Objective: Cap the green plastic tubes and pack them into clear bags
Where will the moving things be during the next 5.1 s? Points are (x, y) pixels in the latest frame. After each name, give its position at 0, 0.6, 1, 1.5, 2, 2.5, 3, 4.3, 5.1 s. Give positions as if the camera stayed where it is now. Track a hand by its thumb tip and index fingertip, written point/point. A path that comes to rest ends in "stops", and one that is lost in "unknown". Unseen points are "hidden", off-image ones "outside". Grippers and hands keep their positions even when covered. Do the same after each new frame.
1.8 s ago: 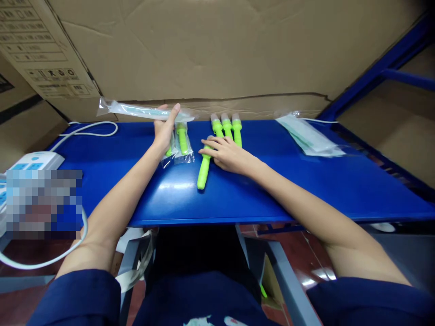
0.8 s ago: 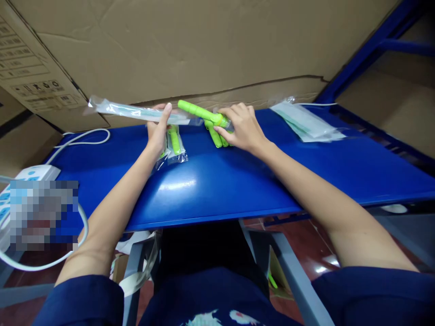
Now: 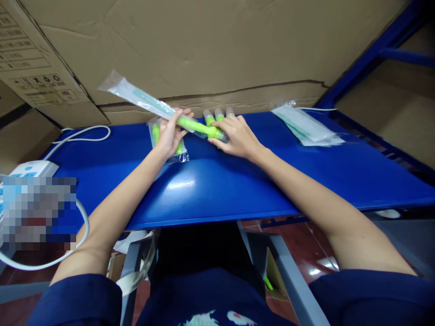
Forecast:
green plastic tube with clear cap: (202, 129) (194, 124) (184, 120) (183, 120) (179, 118) (178, 118) (177, 118) (177, 120) (182, 117)
clear bag with paper insert: (146, 101) (164, 110) (158, 114) (159, 112) (165, 112) (174, 118) (173, 116) (176, 120) (180, 117)
left hand: (183, 106)/(180, 110) (190, 111)/(187, 116) (172, 107)/(174, 111) (176, 106)/(177, 111) (185, 109)/(186, 113) (191, 112)/(198, 115) (192, 113)/(196, 115) (200, 123)/(198, 122) (206, 137)/(196, 124)
right hand: (210, 140)/(207, 127) (206, 137)/(209, 119) (211, 132)/(211, 127) (213, 130)/(213, 129) (210, 132)/(212, 127) (206, 134)/(211, 130) (206, 134)/(209, 133) (208, 134)/(206, 136) (208, 138)/(208, 142)

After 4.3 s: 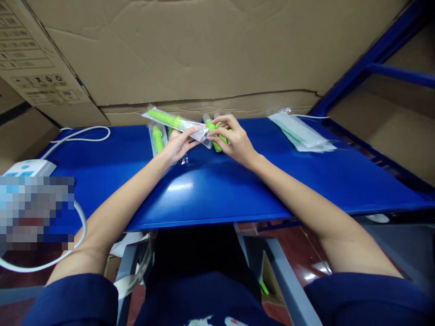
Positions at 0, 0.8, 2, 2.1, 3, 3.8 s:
green plastic tube with clear cap: (177, 123) (182, 120) (188, 119) (188, 118) (193, 118) (199, 119)
clear bag with paper insert: (177, 123) (181, 120) (186, 119) (187, 117) (191, 116) (198, 118)
left hand: (200, 126)/(198, 125) (206, 140)/(196, 127) (207, 148)/(202, 133) (207, 151)/(202, 132) (211, 155)/(205, 129) (213, 152)/(213, 133)
right hand: (208, 137)/(206, 139) (207, 141)/(207, 145) (205, 144)/(210, 147) (204, 145)/(210, 148) (199, 148)/(212, 149) (209, 144)/(212, 151)

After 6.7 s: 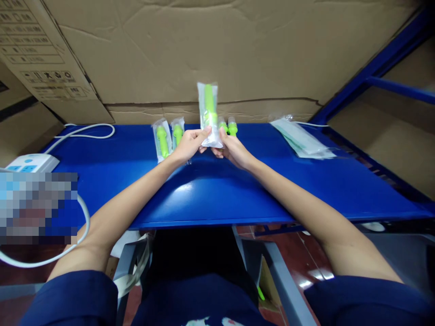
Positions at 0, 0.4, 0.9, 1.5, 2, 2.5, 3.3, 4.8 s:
green plastic tube with clear cap: (211, 113) (201, 90) (204, 122) (228, 151) (207, 143) (196, 139) stops
clear bag with paper insert: (210, 114) (196, 82) (201, 123) (225, 155) (206, 146) (196, 142) (194, 140) (198, 155)
clear bag with paper insert: (300, 139) (300, 139) (300, 139) (300, 139) (300, 139) (300, 139) (293, 136) (227, 127)
left hand: (218, 122)/(206, 148) (216, 129)/(205, 143) (191, 109)/(195, 125) (233, 156)/(219, 142) (207, 149)/(209, 131) (204, 141)/(197, 131) (203, 151)/(198, 138) (214, 134)/(207, 122)
right hand: (218, 125)/(214, 148) (212, 134)/(210, 132) (231, 117)/(235, 125) (234, 110)/(237, 129) (229, 110)/(228, 126) (224, 119)/(228, 130) (292, 119)/(293, 114) (229, 134)/(226, 126)

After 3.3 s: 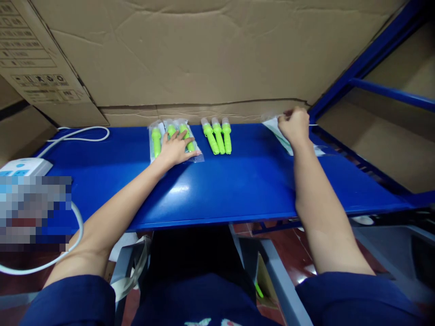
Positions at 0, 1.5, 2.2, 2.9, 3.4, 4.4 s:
clear bag with paper insert: (189, 141) (184, 131) stops
green plastic tube with clear cap: (210, 136) (210, 136) (210, 136) (210, 151) (219, 157) (224, 133)
clear bag with paper insert: (284, 135) (219, 128) (178, 142) (174, 148) (175, 149) (177, 153)
left hand: (198, 152)/(193, 139) (207, 135)/(201, 123) (173, 106)/(191, 115) (180, 109)/(197, 127) (182, 113)/(199, 130) (184, 120)/(202, 137)
right hand: (283, 119)/(283, 115) (221, 135)/(219, 127) (216, 139)/(211, 137) (206, 142)/(203, 138) (202, 148)/(205, 140) (227, 110)/(229, 121)

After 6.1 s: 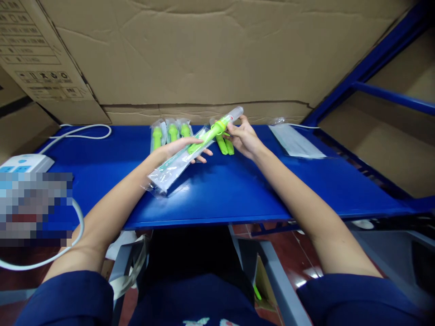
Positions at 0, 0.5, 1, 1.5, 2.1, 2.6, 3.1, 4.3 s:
green plastic tube with clear cap: (215, 130) (214, 132) (219, 128) (204, 143) (195, 150) (183, 158) (195, 161) (203, 172)
clear bag with paper insert: (180, 161) (180, 161) (180, 160) (183, 159) (183, 160) (181, 160) (192, 164) (201, 176)
left hand: (205, 141)/(212, 144) (205, 140)/(213, 143) (207, 137)/(213, 141) (208, 140)/(214, 146) (206, 138)/(214, 145) (201, 132)/(209, 137) (203, 131)/(211, 138) (199, 140)/(204, 136)
right hand: (222, 124)/(229, 117) (226, 120)/(232, 112) (228, 117)/(237, 102) (221, 130)/(223, 120) (210, 139)/(217, 129) (205, 139)/(204, 137) (213, 132)/(216, 134) (206, 141)/(207, 136)

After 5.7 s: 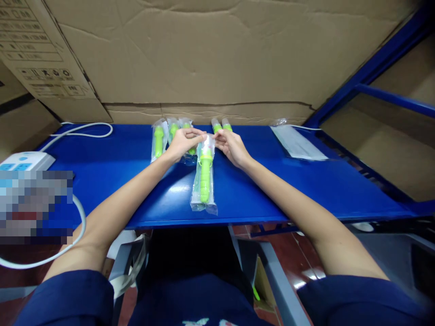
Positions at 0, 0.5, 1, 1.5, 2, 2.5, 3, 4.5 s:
green plastic tube with clear cap: (206, 168) (207, 168) (210, 166) (210, 168) (210, 168) (210, 167) (211, 166) (208, 138)
clear bag with paper insert: (205, 174) (207, 173) (209, 172) (210, 174) (210, 174) (210, 172) (211, 172) (207, 139)
left hand: (211, 136)/(204, 136) (204, 135)/(196, 131) (209, 133)/(210, 140) (210, 130)/(205, 143) (214, 128)/(204, 144) (213, 128)/(204, 142) (212, 128)/(201, 142) (176, 107)/(182, 122)
right hand: (215, 128)/(217, 137) (206, 135)/(213, 143) (212, 127)/(203, 139) (209, 134)/(207, 142) (207, 132)/(213, 143) (214, 129)/(213, 141) (213, 130)/(213, 142) (208, 139)/(211, 132)

